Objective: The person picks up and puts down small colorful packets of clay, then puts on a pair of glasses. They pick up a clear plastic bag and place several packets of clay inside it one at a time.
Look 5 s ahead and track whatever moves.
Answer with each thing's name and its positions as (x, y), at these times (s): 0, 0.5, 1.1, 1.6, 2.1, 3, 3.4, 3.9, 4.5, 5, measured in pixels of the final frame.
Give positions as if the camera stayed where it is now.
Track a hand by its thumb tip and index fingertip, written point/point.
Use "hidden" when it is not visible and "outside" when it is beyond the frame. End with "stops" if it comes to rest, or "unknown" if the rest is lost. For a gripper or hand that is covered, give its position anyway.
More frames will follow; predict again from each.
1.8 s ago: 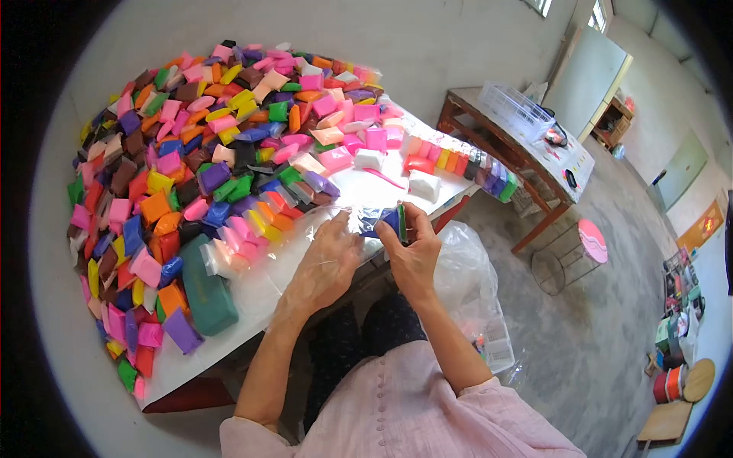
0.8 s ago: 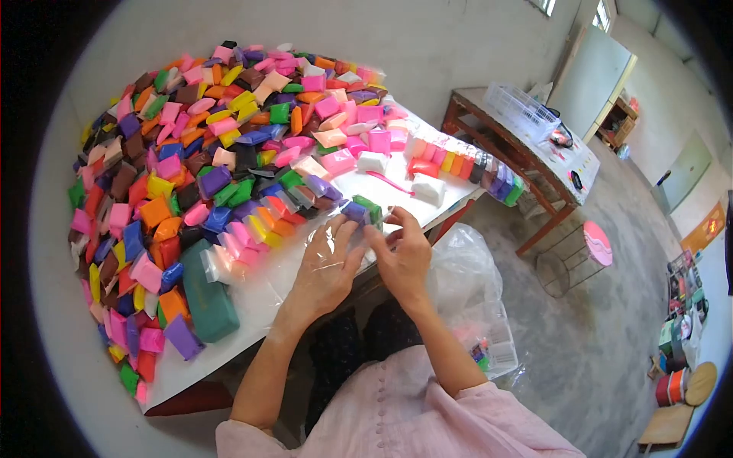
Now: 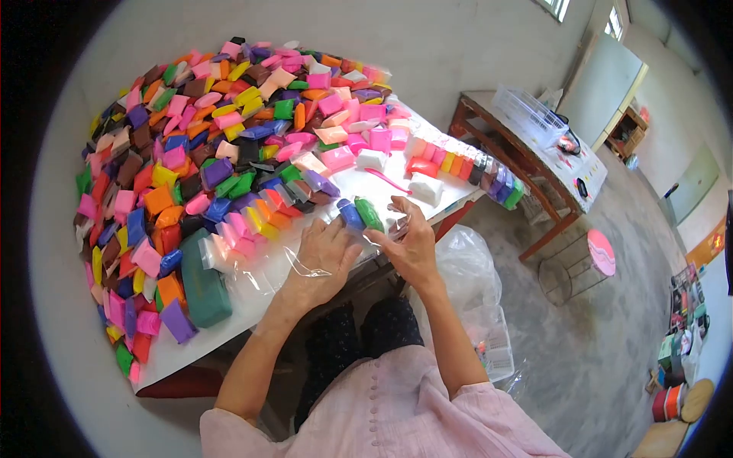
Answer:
clear plastic bag: (307, 254) (307, 255) (303, 258) (300, 249) (297, 249) (302, 237) (306, 241) (302, 238) (299, 238) (309, 240)
green and blue clay packets: (360, 214) (358, 211) (361, 204) (357, 206) (357, 205) (365, 206) (368, 207) (366, 206) (363, 205) (374, 206)
left hand: (355, 249)/(354, 229) (355, 239)/(347, 235) (367, 227)/(355, 213) (369, 226)/(344, 210) (368, 218)/(345, 208) (371, 224)/(353, 214) (380, 227)/(357, 211) (381, 228)/(353, 208) (370, 220)/(344, 204) (362, 231)/(358, 207)
right hand: (373, 221)/(394, 201) (371, 219)/(388, 222) (372, 215)/(381, 209) (396, 201)/(398, 213) (378, 214)/(385, 204) (390, 222)/(397, 224) (400, 212)/(404, 213) (401, 191)/(401, 196) (399, 190)/(400, 191) (398, 202)/(404, 195)

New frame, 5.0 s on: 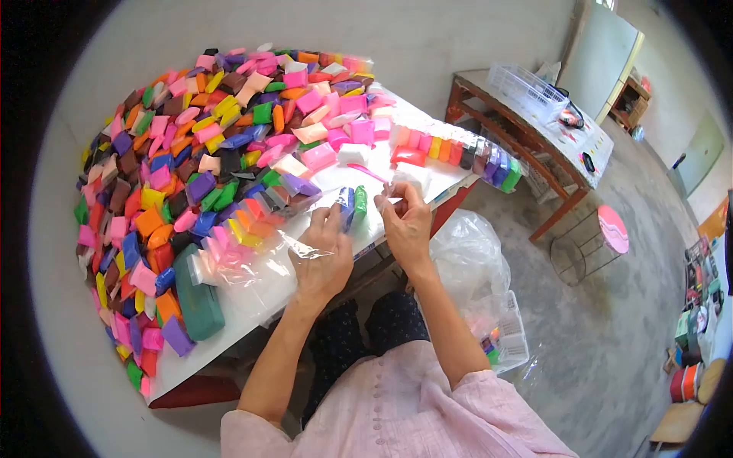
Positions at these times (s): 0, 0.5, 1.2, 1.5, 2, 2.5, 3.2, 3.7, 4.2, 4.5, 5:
green and blue clay packets: (353, 205) (353, 201) (343, 195) (341, 194) (320, 197) stops
purple and brown clay packets: (298, 189) (298, 189) (298, 189) (298, 189) (298, 189) (298, 189) (306, 175) (383, 256) (351, 223) (343, 218) (333, 219)
left hand: (342, 232)/(336, 207) (341, 227)/(338, 217) (337, 232)/(337, 211) (338, 235)/(337, 208) (341, 238)/(339, 215) (340, 231)/(335, 215) (337, 232)/(336, 213) (345, 242)/(343, 211) (336, 244)/(349, 219) (331, 236)/(335, 214) (323, 250)/(311, 223)
right hand: (378, 198)/(385, 189) (370, 216)/(380, 194) (361, 213)/(369, 201) (365, 215)/(369, 202) (273, 159)/(284, 152) (281, 196)/(281, 173) (299, 180)/(298, 162) (382, 269)/(386, 247) (346, 237)/(352, 214) (343, 233)/(353, 203) (340, 234)/(355, 198)

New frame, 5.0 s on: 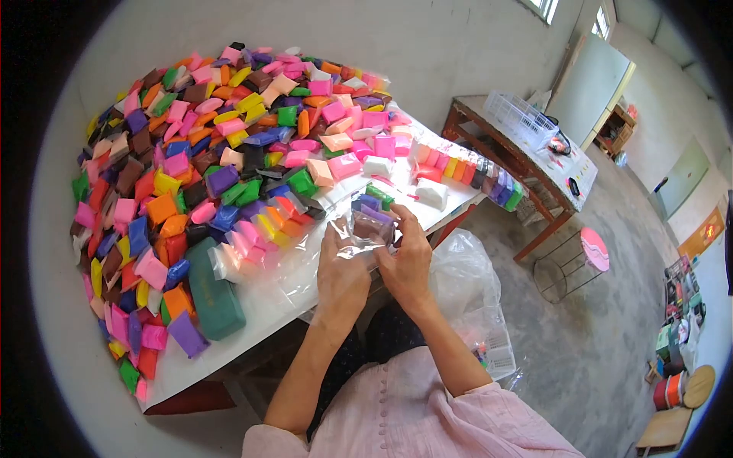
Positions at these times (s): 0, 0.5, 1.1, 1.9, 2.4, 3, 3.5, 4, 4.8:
purple and brown clay packets: (370, 223) (361, 217) (356, 216) (353, 207) stops
red and black clay packets: (299, 207) (299, 207) (299, 207) (299, 207) (297, 207) (294, 190) (398, 256) (357, 223) (333, 219)
left hand: (359, 252)/(350, 225) (342, 248)/(340, 226) (359, 250)/(345, 225) (356, 241)/(349, 235) (362, 238)/(343, 222) (356, 239)/(342, 217) (342, 245)/(342, 220) (342, 239)/(342, 217) (334, 255)/(325, 229)
right hand: (377, 237)/(396, 205) (362, 229)/(383, 205) (400, 212)/(412, 198) (411, 188)/(412, 188) (276, 211)/(306, 190) (289, 199)/(300, 183) (402, 252)/(404, 244) (357, 227)/(362, 217) (344, 238)/(358, 229)

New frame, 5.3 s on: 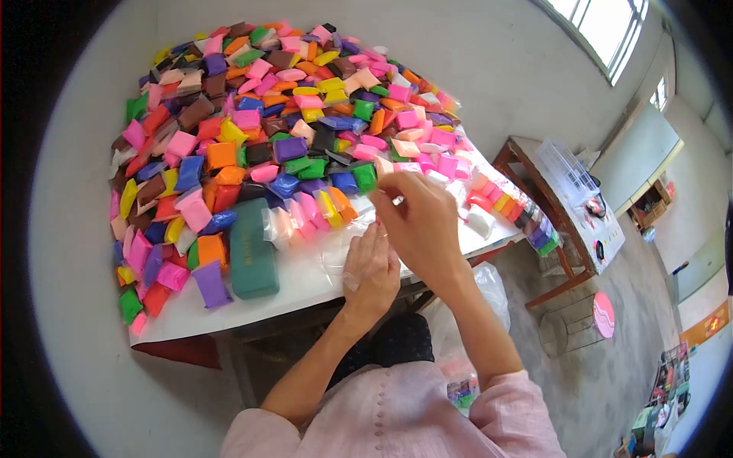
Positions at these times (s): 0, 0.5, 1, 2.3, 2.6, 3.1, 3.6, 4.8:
clear plastic bag: (369, 243) (373, 240) (373, 243) (392, 232) (388, 232) (384, 228) (374, 231) (384, 232)
yellow and orange clay packets: (336, 207) (339, 209) (390, 174) (378, 229) (371, 223) (373, 225) hidden (371, 219)
two pink clay packets: (307, 214) (307, 214) (307, 214) (307, 214) (307, 214) (307, 214) (304, 217) (379, 246)
left hand: (390, 252)/(386, 229) (391, 252)/(389, 235) (388, 251)/(383, 222) (379, 254)/(358, 229) (370, 247)/(361, 230) (368, 247)/(363, 230) (369, 257)/(370, 241) (352, 239)/(348, 213)
right hand: (374, 199)/(387, 186) (335, 200)/(350, 192) (399, 180)/(413, 164) (382, 243)/(402, 235) (376, 242)/(395, 238) (395, 260)/(406, 249) (293, 214)/(316, 201) (373, 251)/(387, 225)

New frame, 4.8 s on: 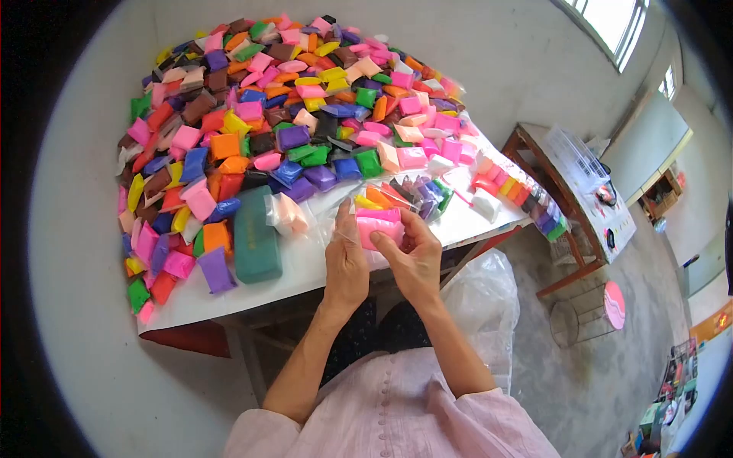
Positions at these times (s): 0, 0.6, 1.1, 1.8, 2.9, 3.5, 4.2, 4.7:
two pink clay packets: (379, 228) (365, 225) (356, 218) (345, 212) stops
white and peach clay packets: (285, 214) (285, 214) (285, 214) (285, 214) (285, 212) (396, 243) (358, 238) (347, 231)
left hand: (351, 220)/(349, 197) (375, 251)/(342, 217) (375, 260)/(343, 228) (376, 251)/(340, 222) (387, 258)/(372, 234) (354, 255)/(338, 214) (331, 260)/(308, 228) (316, 220)/(310, 223)
right hand: (374, 233)/(388, 207) (367, 239)/(385, 211) (371, 243)/(385, 222) (381, 248)/(381, 240) (275, 212)/(289, 197) (400, 244)/(404, 228) (359, 231)/(363, 222) (348, 234)/(361, 218)

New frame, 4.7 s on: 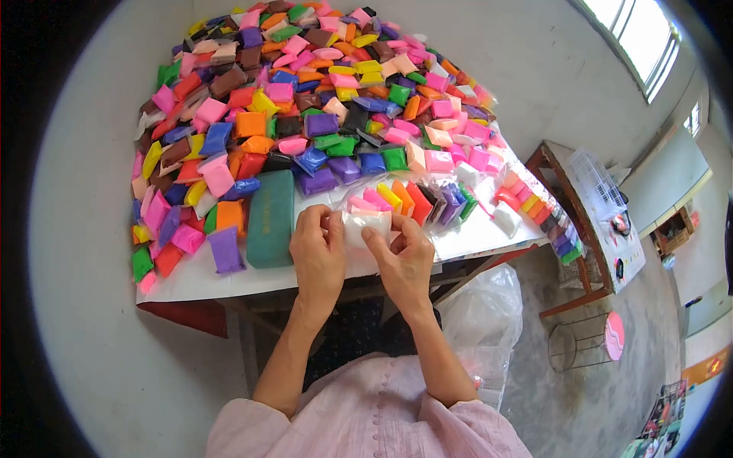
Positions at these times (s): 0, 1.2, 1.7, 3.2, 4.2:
clear plastic bag: (399, 208) (402, 208) (398, 206) (400, 201) (404, 191)
green and blue clay packets: (464, 202) (464, 202) (464, 202) (464, 202) (458, 187)
white and peach clay packets: (368, 228) (353, 221) (349, 217) (343, 216) (344, 206)
left hand: (338, 212)/(331, 214) (337, 230)/(329, 229) (338, 235)/(334, 238) (346, 237)/(334, 239) (360, 224)/(347, 181)
right hand: (368, 231)/(383, 216) (350, 234)/(374, 223) (350, 237)/(365, 216) (409, 253)/(417, 244) (451, 197)/(464, 184)

